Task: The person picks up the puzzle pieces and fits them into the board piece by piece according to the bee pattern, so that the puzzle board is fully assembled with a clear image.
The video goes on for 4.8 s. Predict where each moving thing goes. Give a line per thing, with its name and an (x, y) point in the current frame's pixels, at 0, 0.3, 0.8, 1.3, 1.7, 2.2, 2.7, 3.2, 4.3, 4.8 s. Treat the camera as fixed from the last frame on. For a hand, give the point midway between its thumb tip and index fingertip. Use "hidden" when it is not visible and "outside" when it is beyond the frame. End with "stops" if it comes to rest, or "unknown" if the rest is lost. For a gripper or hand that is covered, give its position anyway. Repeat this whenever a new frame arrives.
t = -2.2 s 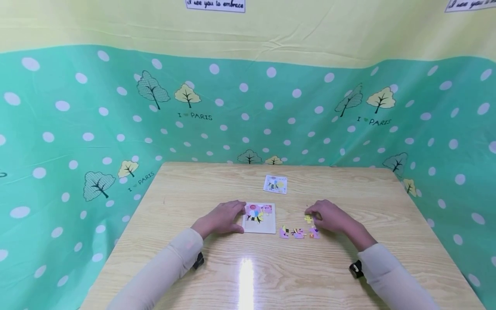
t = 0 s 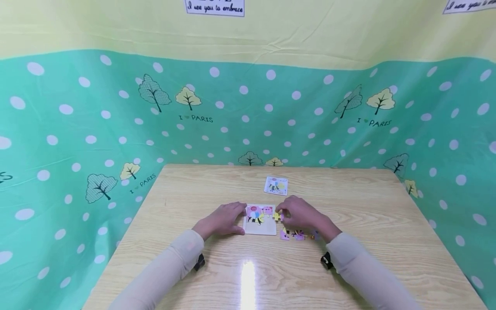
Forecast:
yellow bee-face puzzle piece: (277, 216) (270, 218) (266, 218) (266, 219) (266, 219) (266, 219) (267, 219) (267, 219) (267, 219) hidden
pink puzzle piece with black and yellow stripes: (285, 235) (285, 235) (285, 235) (285, 235) (285, 235) (285, 235) (285, 235) (285, 234) (281, 232) (267, 227)
right hand: (278, 218) (271, 219) (266, 220) (266, 220) (265, 221) (268, 221) (278, 227) (282, 235) (278, 236) (263, 231)

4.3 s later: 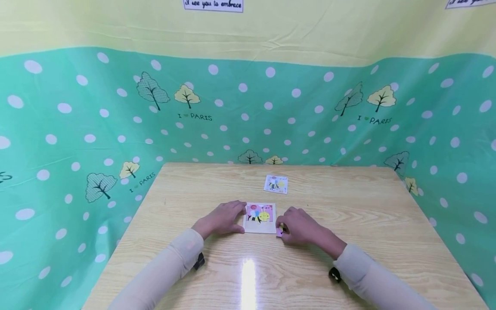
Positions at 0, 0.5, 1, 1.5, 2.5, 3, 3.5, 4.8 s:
pink puzzle piece with black and yellow stripes: (281, 231) (267, 226) (254, 224) stops
right hand: (277, 235) (263, 230) (249, 228) (248, 227) (248, 228) (249, 228) (248, 228) (284, 226)

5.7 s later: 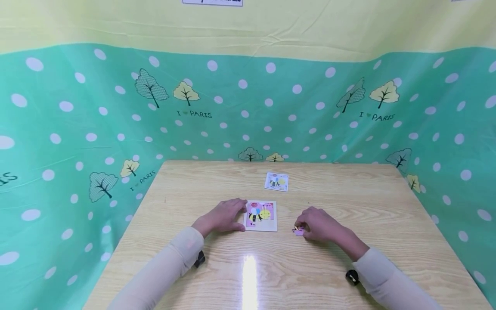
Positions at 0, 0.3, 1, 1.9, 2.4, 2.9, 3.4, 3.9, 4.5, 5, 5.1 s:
pink puzzle piece with bee belly and legs: (298, 231) (298, 231) (286, 225) (265, 223) (261, 223) stops
right hand: (298, 233) (298, 233) (284, 227) (265, 225) (259, 226) (258, 227) (257, 226) (267, 220) (288, 220) (305, 225) (307, 227)

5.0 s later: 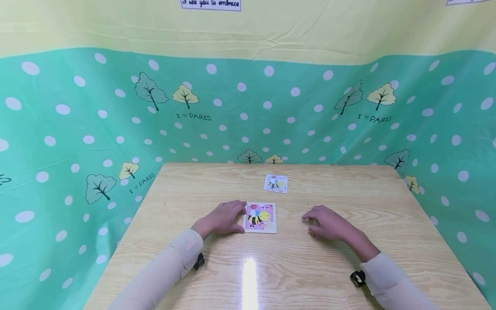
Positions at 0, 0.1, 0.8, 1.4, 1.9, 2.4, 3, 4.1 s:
pink puzzle piece with orange mark: (313, 234) (313, 234) (315, 233) (312, 231) (296, 222) (280, 223) (268, 226) (267, 225)
right hand: (304, 226) (306, 228) (311, 235) (309, 233) (293, 225) (276, 225) (266, 228) (264, 227)

